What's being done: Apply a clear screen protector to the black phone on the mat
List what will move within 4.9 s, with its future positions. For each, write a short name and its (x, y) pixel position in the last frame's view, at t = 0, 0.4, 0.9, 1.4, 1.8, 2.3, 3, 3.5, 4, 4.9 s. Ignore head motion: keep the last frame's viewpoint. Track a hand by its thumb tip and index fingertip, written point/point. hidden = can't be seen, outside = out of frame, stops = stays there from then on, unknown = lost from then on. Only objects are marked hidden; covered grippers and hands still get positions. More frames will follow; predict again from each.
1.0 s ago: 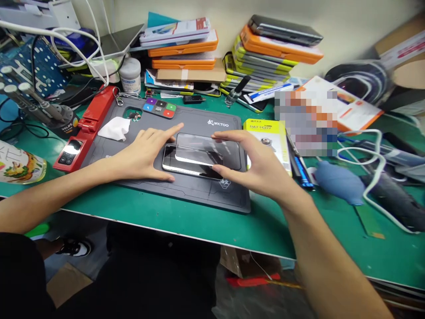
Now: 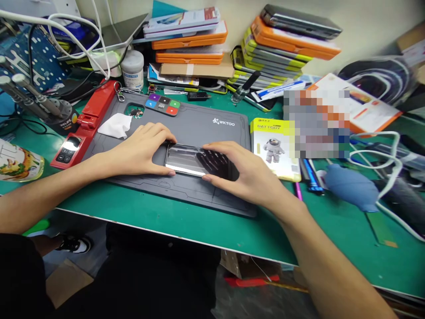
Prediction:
right hand: (203, 175)/(200, 148) (202, 176)/(200, 148) (202, 177)/(200, 149) (204, 177)/(201, 149) (215, 176)/(211, 148) (225, 176)/(218, 148) (224, 176)/(217, 148) (223, 177)/(214, 149) (224, 176)/(214, 151) (208, 174)/(205, 141)

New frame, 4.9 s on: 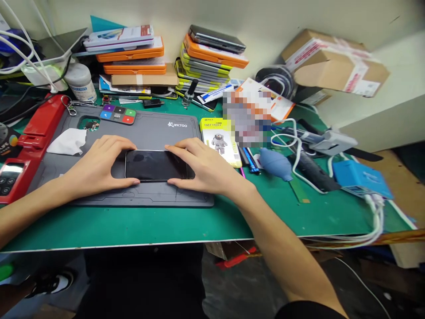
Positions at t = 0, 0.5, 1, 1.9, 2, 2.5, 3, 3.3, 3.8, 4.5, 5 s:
black phone: (156, 166) (154, 159) (151, 161) (150, 161) (150, 160) (151, 160) (149, 159) (147, 158) (147, 157) (147, 159) (146, 163)
clear screen protector: (156, 165) (154, 159) (151, 160) (150, 161) (151, 160) (151, 160) (149, 159) (147, 157) (147, 157) (147, 158) (146, 163)
left hand: (141, 182)/(138, 152) (136, 161)/(131, 144) (134, 150)/(130, 161) (133, 149)/(131, 158) (134, 156)/(135, 154) (136, 177)/(135, 147) (132, 154)/(133, 150) (132, 150)/(134, 149) (133, 151)/(133, 149) (132, 157)/(133, 147) (133, 154)/(130, 152)
right hand: (169, 179)/(162, 149) (165, 172)/(162, 141) (164, 172)/(158, 142) (162, 172)/(157, 142) (161, 172)/(157, 142) (159, 172)/(155, 142) (159, 173)/(155, 142) (159, 169)/(155, 141) (179, 148)/(165, 131) (201, 135)/(190, 129) (159, 181)/(155, 139)

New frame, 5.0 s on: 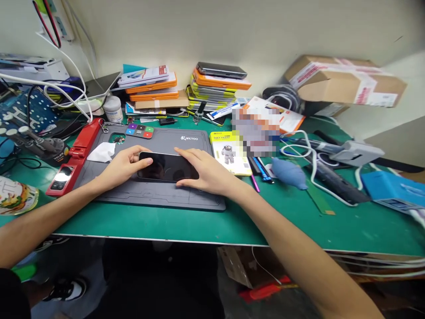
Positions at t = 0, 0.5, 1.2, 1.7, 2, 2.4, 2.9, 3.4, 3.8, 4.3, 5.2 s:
left hand: (154, 160)/(151, 158) (157, 156)/(143, 163) (154, 165)/(159, 158) (143, 175)/(149, 167) (144, 176)/(151, 168) (144, 178)/(154, 169) (141, 175)/(153, 170) (145, 173)/(153, 168) (152, 185)/(151, 169) (152, 183)/(150, 168) (152, 181)/(147, 169)
right hand: (175, 183)/(172, 148) (174, 180)/(173, 159) (176, 182)/(174, 160) (186, 177)/(179, 171) (188, 179)/(181, 177) (188, 181)/(181, 180) (189, 181)/(182, 181) (190, 181)/(180, 179) (191, 180)/(179, 176) (191, 179)/(179, 176) (186, 183)/(179, 154)

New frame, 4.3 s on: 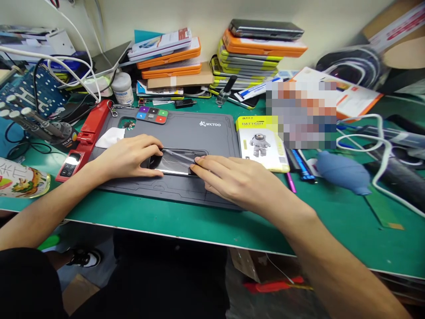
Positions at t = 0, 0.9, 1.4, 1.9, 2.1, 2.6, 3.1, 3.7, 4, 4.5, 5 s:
left hand: (161, 174)/(160, 157) (162, 173)/(156, 158) (162, 173)/(160, 153) (158, 174)/(156, 151) (158, 174)/(156, 151) (157, 176)/(155, 151) (157, 176)/(154, 151) (158, 176)/(154, 151) (158, 176)/(155, 151) (159, 174)/(155, 150) (158, 175)/(159, 150)
right hand: (207, 173)/(193, 169) (200, 176)/(194, 142) (204, 170)/(198, 139) (203, 174)/(195, 147) stops

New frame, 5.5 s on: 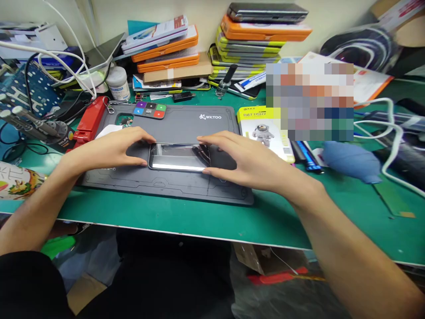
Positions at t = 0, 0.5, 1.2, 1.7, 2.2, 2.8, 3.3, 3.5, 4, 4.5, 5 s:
left hand: (150, 163)/(154, 145) (154, 171)/(156, 147) (155, 169)/(156, 146) (154, 169)/(156, 146) (153, 169)/(154, 146) (154, 169)/(156, 148) (154, 170)/(155, 147) (154, 170)/(156, 148) (154, 170)/(156, 148) (155, 170)/(157, 147) (162, 174)/(159, 150)

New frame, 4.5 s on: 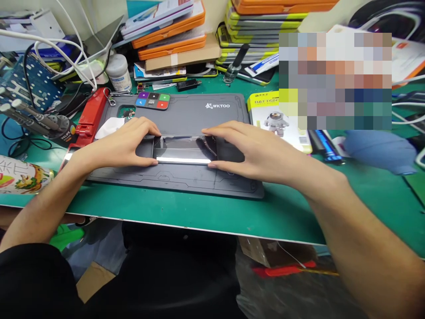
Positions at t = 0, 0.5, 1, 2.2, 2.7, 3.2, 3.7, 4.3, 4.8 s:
clear screen protector: (185, 149) (184, 154) (181, 155) (181, 151) (180, 148) (180, 148) (176, 150) (180, 152) (183, 151)
left hand: (158, 163)/(160, 140) (166, 167)/(162, 142) (171, 170)/(163, 143) (148, 130)/(145, 140) (156, 141)/(162, 135) (163, 143)/(159, 138) (175, 156)/(164, 141) (179, 136)/(160, 138) (178, 158)/(170, 139)
right hand: (208, 163)/(199, 134) (206, 164)/(197, 139) (202, 167)/(193, 141) (193, 166)/(189, 135) (199, 164)/(192, 135) (198, 158)/(185, 139) (187, 157)/(178, 137) (196, 134)/(180, 131) (199, 133)/(180, 129)

